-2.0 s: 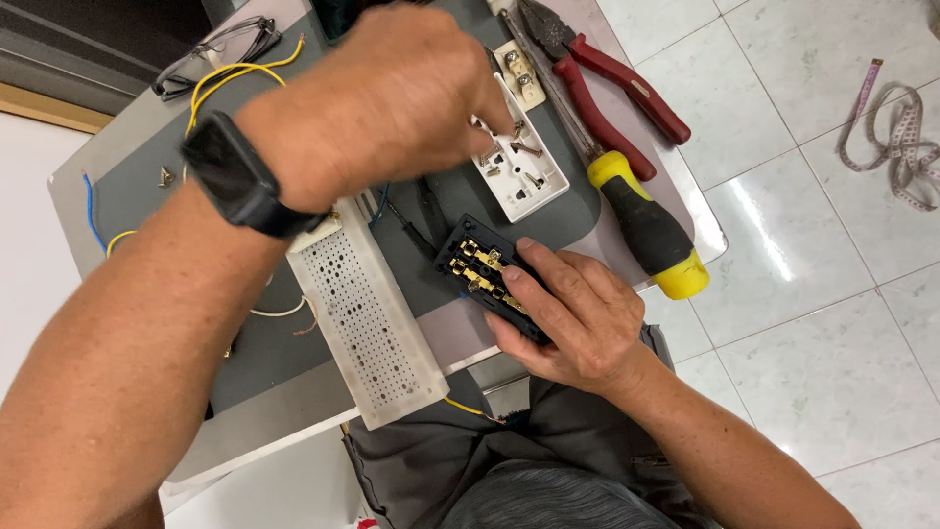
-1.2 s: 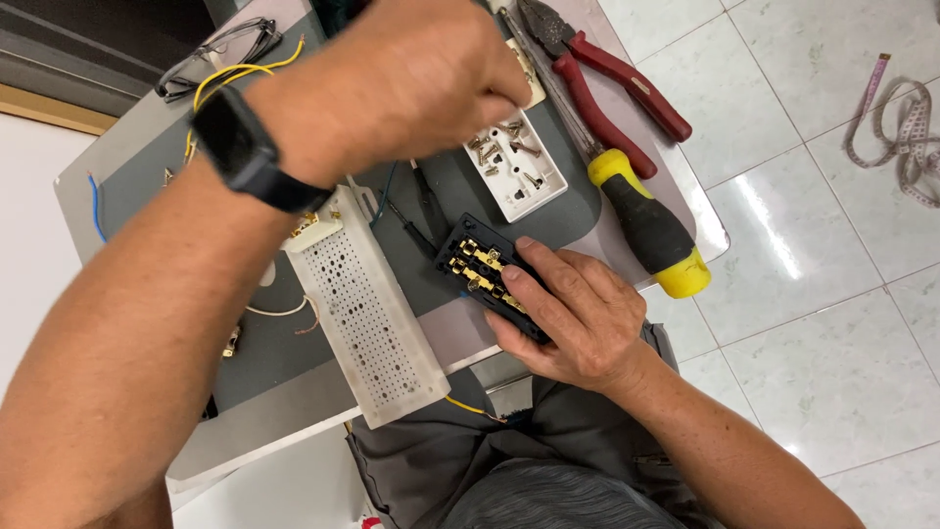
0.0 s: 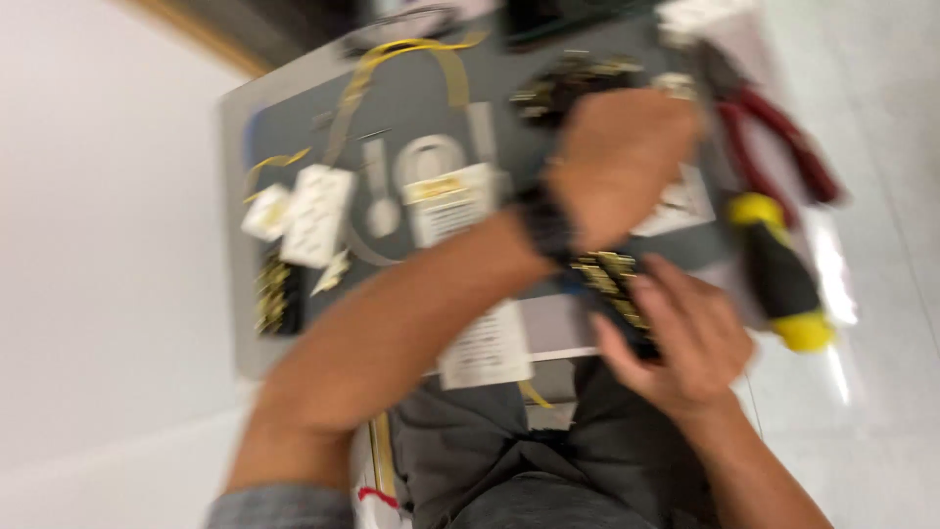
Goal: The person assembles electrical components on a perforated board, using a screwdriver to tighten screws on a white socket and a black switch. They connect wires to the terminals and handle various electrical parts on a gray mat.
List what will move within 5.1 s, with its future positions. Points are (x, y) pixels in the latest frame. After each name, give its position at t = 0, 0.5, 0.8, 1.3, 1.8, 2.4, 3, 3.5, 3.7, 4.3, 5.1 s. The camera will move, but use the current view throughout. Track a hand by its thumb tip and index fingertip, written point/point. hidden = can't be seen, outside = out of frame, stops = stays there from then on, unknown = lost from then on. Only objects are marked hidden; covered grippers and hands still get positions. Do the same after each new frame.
black socket base with brass contacts: (617, 298) (617, 290) (619, 291) (619, 295) (622, 282) (631, 281) (622, 279) stops
small metal screw: hidden hidden (610, 127) hidden hidden hidden (320, 195) hidden hidden hidden hidden
left hand: (667, 163)/(659, 169) (643, 104)/(633, 131) (610, 111)/(630, 128) (606, 119)/(616, 127) (304, 190)/(320, 173) (249, 194)/(255, 189) (310, 189)/(330, 181) (344, 171)/(354, 156) (348, 150)/(368, 155) (335, 143)/(311, 146) (350, 151)/(345, 152)
right hand: (597, 312)/(637, 283) (601, 306)/(642, 276) (591, 303)/(630, 274) (596, 308)/(636, 282) (602, 302)/(647, 273) (608, 301)/(657, 275) (601, 302)/(650, 275) stops

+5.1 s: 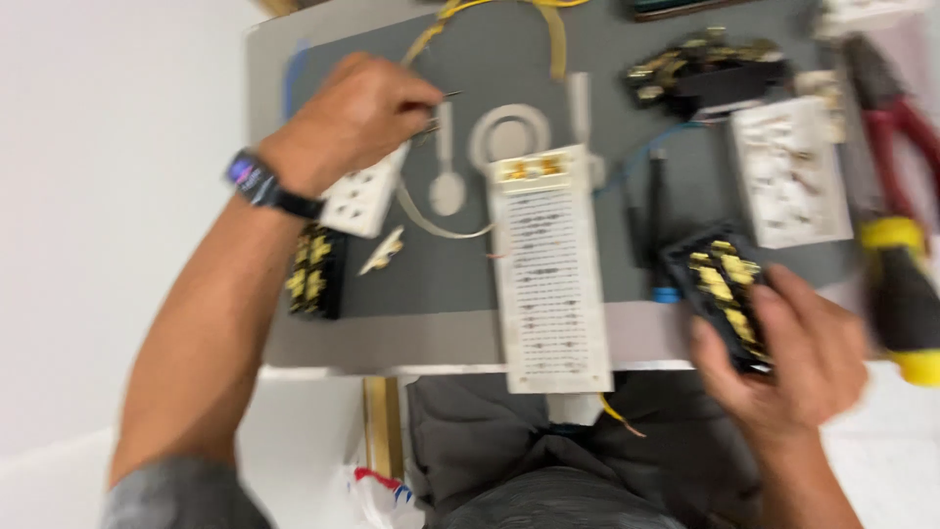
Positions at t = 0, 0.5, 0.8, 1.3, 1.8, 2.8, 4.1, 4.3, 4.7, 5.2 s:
left hand: (412, 115)/(408, 116) (461, 92)/(475, 90) (675, 124)/(676, 143) (767, 121)/(785, 122) (783, 116)/(778, 143) (747, 133)/(748, 142) (723, 109)/(705, 120) (723, 140)/(719, 138) (699, 111)/(700, 86) (654, 169)/(640, 160)

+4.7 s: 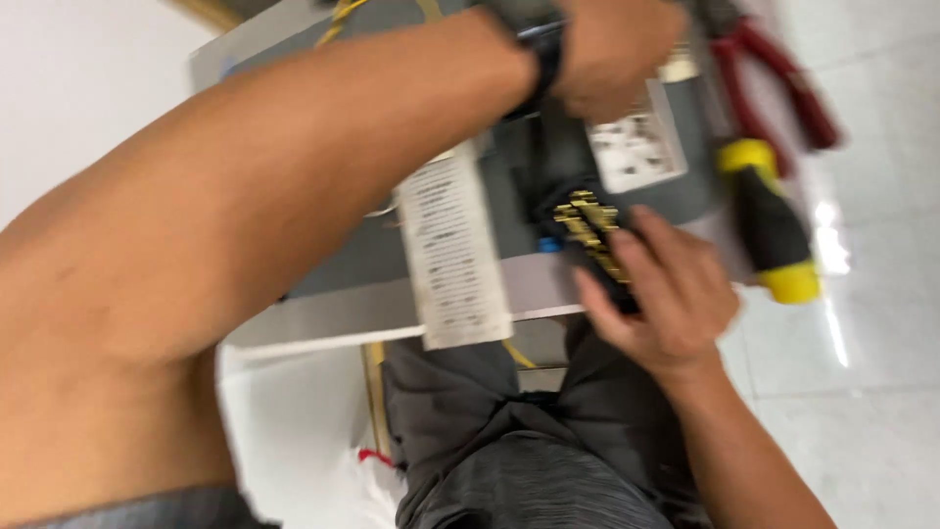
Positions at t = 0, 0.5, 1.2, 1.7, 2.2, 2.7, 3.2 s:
left hand: (616, 68)/(619, 45) (573, 131)/(559, 124) (593, 104)/(600, 94) (589, 82)/(580, 66) (602, 96)/(585, 80) (615, 78)/(585, 68) outside/(498, 11)
right hand: (575, 267)/(613, 243) (576, 264)/(613, 243) (588, 262)/(625, 240) (591, 268)/(628, 243) (595, 273)/(626, 244) (593, 267)/(630, 245) (588, 263)/(624, 244)

